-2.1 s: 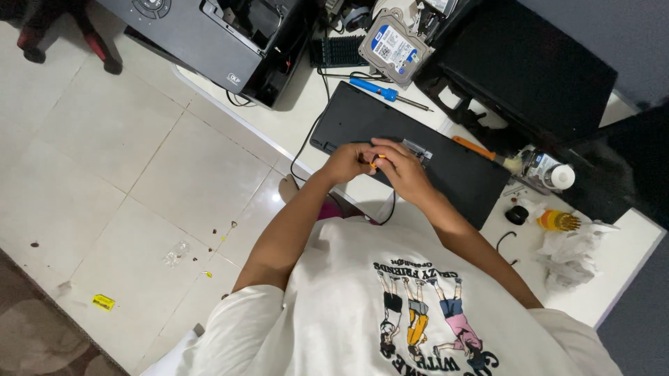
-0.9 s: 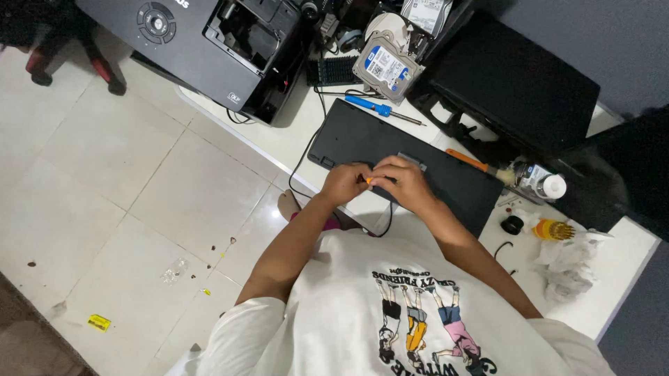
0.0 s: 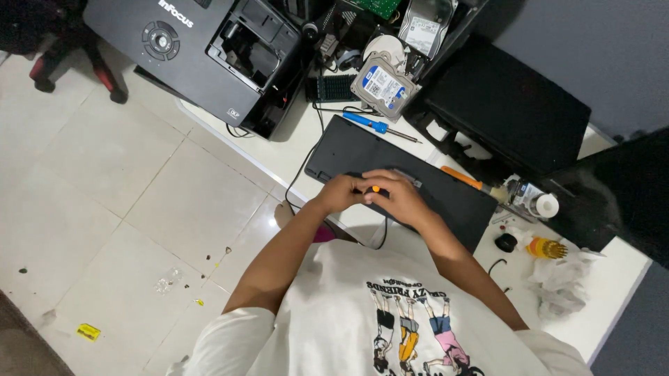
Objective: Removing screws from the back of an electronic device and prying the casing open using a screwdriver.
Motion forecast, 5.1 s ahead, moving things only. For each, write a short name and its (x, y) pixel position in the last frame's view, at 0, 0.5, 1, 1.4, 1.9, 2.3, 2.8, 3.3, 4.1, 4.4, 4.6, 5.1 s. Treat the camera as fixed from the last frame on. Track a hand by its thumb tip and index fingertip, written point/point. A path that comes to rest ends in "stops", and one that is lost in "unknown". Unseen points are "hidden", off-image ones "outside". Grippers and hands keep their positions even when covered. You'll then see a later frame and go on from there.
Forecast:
orange and black screwdriver: (374, 190) (371, 197) (367, 197) (364, 196) (366, 189) (372, 188) (367, 201) (368, 200) (365, 203) (373, 213) (366, 208) (367, 194)
left hand: (369, 201)/(372, 195) (366, 201)/(370, 194) (367, 202)/(364, 200) (363, 199)/(363, 195) (365, 201)/(362, 196) (369, 201)/(365, 194) (366, 197)/(366, 192) (368, 199)/(367, 194) (367, 196)/(364, 193) (365, 199)/(364, 196) (363, 199)/(362, 193) (355, 203)/(358, 187)
right hand: (367, 195)/(361, 189) (373, 205)/(364, 198) (364, 208)/(351, 207) (365, 200)/(357, 193) (367, 199)/(355, 188) (368, 197)/(368, 180) (366, 203)/(359, 186) (368, 204)/(363, 193) (371, 203)/(367, 198) (370, 204)/(369, 197) (367, 200)/(366, 193) (372, 193)/(369, 177)

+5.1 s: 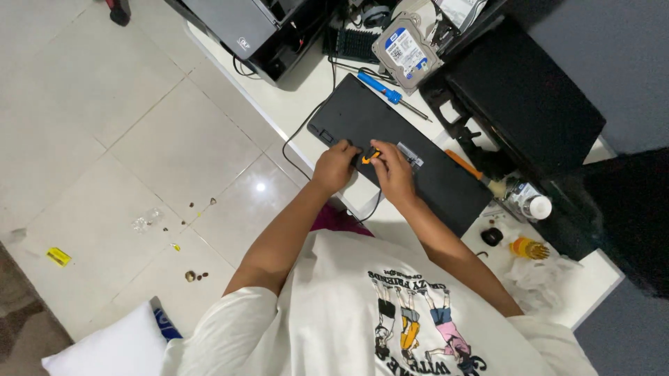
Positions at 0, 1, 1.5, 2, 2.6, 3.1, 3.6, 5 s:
orange and black screwdriver: (370, 157) (385, 164) (369, 165) (397, 167) (433, 190) (412, 188) stops
left hand: (353, 171)/(359, 156) (348, 175)/(353, 175) (349, 174)/(352, 173) (349, 175)/(356, 172) (354, 178)/(356, 171) (360, 171)/(351, 171) (362, 173)/(353, 170) (393, 203)/(365, 175)
right hand: (373, 162)/(374, 144) (392, 167)/(400, 152) (368, 163)/(365, 151) (407, 168)/(416, 158) (440, 203)/(452, 197) (552, 255)/(552, 252) (545, 263)/(553, 254) (566, 249)/(568, 251)

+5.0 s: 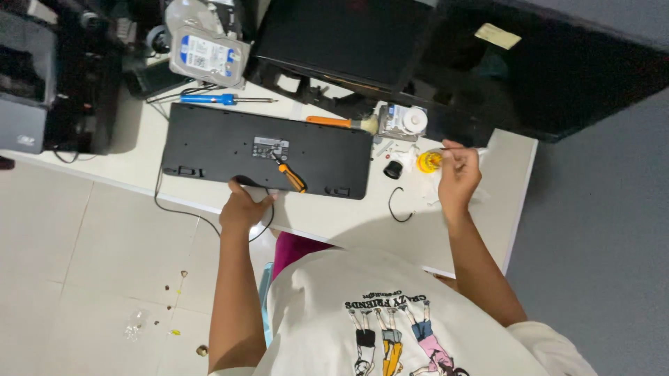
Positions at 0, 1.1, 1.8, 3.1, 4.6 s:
small metal screwdriver bit: (440, 150) (247, 185) (249, 184) (232, 180) hidden
left hand: (275, 199)/(237, 188) (228, 216)/(227, 192) (224, 213)/(225, 194) (223, 206)/(221, 191) (219, 206)/(218, 191)
right hand: (444, 152)/(446, 153) (245, 183)/(243, 180) (247, 180)/(242, 178) (238, 180)/(239, 179) (233, 175)/(238, 178)

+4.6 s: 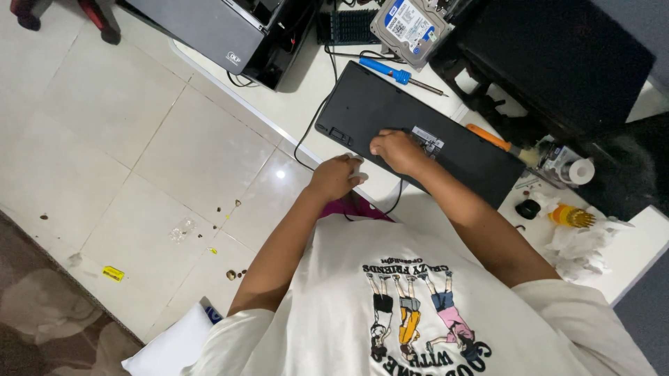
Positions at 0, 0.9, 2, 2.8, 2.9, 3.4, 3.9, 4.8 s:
small metal screwdriver bit: hidden hidden (414, 163) (519, 224) (537, 221) (578, 212) (574, 210) (583, 210)
left hand: (362, 180)/(360, 163) (363, 177)/(362, 161) (417, 169)/(422, 165) (518, 226)/(527, 223) (512, 223)/(521, 212) (444, 195)/(441, 160) (439, 197)/(436, 165) (440, 197)/(437, 165)
right hand: (373, 150)/(373, 154) (374, 153)/(375, 153) (415, 154)/(408, 158) (511, 227)/(515, 212) (539, 227)/(543, 216) (579, 215)/(588, 212) (575, 212)/(582, 207) (589, 219)/(589, 211)

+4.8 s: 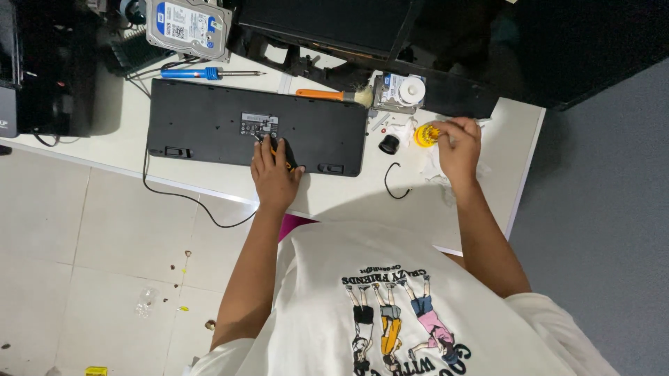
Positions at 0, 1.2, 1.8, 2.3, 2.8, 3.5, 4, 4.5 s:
crumpled white tissue: (478, 125) (474, 129) (475, 126) (438, 107) stops
right hand: (442, 133)/(437, 125) (423, 129)/(427, 125) (431, 148)/(432, 123) (437, 147)/(431, 135) (425, 146)/(427, 147) (428, 136)/(426, 140) (423, 137)/(421, 143) (422, 140)/(419, 142)

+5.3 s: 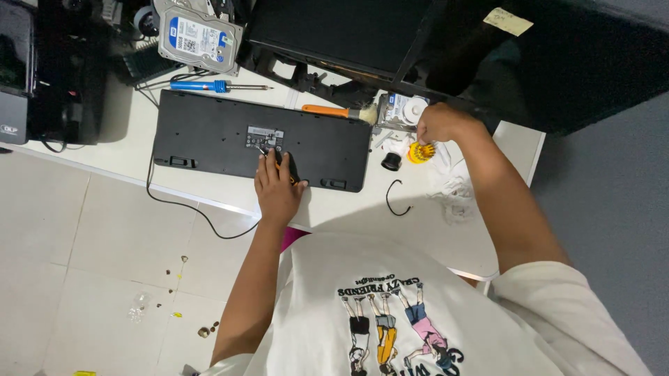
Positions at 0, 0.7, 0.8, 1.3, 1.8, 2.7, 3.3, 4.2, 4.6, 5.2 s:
small metal screwdriver bit: (420, 143) (425, 132) (426, 130) (296, 173) (255, 181) (238, 174) (233, 172) (236, 173) (224, 169) (227, 169)
left hand: (306, 185)/(287, 156) (306, 184)/(286, 154) (307, 184)/(285, 152) (288, 174)/(285, 164) (260, 175)/(258, 173) (216, 192)/(226, 174) (219, 192)/(226, 173) stops
right hand: (419, 143)/(417, 140) (431, 140)/(439, 136) (428, 135)/(437, 133) (302, 171)/(299, 167) (250, 189)/(242, 173) (239, 163)/(234, 160) (233, 166)/(231, 162) (242, 169)/(239, 169) (229, 164)/(229, 167) (230, 163)/(234, 168)

